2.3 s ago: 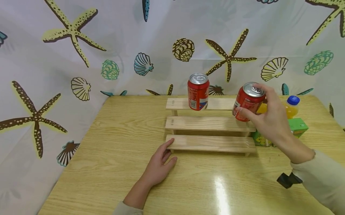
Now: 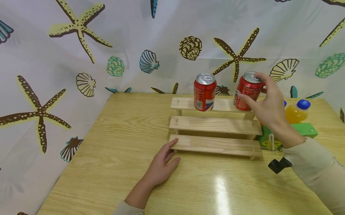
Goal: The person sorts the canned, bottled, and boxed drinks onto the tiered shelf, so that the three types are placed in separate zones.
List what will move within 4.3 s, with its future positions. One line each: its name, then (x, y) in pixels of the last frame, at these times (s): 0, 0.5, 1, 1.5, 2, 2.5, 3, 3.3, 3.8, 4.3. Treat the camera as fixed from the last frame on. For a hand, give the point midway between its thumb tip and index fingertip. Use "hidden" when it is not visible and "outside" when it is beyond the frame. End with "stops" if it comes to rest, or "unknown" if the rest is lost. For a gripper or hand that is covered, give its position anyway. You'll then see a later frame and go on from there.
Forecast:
right hand: (230, 86) (233, 87) (239, 90) (242, 96) (246, 100) (249, 105) (248, 111) (247, 116) (249, 123) (249, 131)

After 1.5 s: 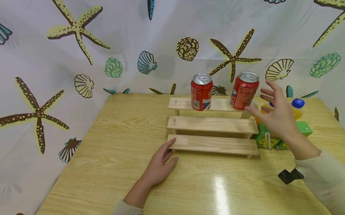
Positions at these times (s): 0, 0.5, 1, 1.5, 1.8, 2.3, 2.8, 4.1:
right hand: (238, 95) (242, 99) (245, 104) (244, 110) (244, 115) (245, 122) (245, 129) (250, 140)

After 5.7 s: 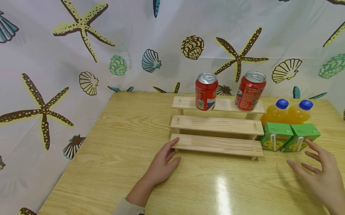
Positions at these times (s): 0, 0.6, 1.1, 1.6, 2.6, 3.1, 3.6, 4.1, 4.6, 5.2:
green drink carton: (301, 137) (301, 137) (301, 137) (301, 137) (295, 136) (295, 136) (295, 137) (298, 139) (300, 144) (301, 146)
right hand: (277, 145) (282, 144) (281, 140) (281, 137) (277, 130) (276, 130) (278, 130) (281, 130) (286, 136) (287, 139)

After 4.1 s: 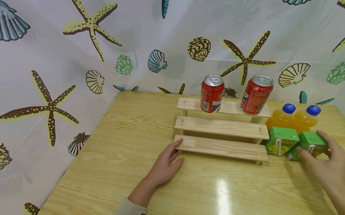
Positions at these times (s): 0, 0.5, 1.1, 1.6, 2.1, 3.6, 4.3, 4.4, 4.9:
green drink carton: (308, 145) (310, 151) (311, 154) (310, 155) (306, 155) (273, 151) (261, 148) (259, 147) (248, 142)
right hand: (287, 135) (291, 141) (293, 144) (291, 145) (288, 144) (253, 144) (242, 140) (240, 139) (230, 134)

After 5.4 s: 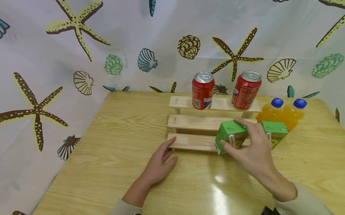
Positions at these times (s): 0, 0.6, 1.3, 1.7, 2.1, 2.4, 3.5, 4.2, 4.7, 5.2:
green drink carton: (231, 137) (215, 131) (206, 121) (203, 117) (202, 116) (202, 115) stops
right hand: (213, 129) (198, 124) (191, 116) (188, 112) (187, 111) (186, 110) (187, 108) (189, 110) (191, 113) (197, 115)

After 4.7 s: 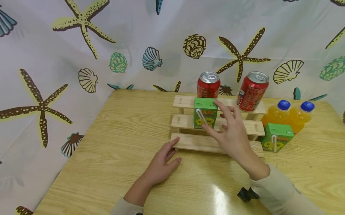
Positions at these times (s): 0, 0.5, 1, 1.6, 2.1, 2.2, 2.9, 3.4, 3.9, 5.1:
right hand: (196, 113) (201, 116) (206, 119) (213, 124) (220, 129) (222, 131) (233, 138) (245, 141) (254, 139) (256, 133)

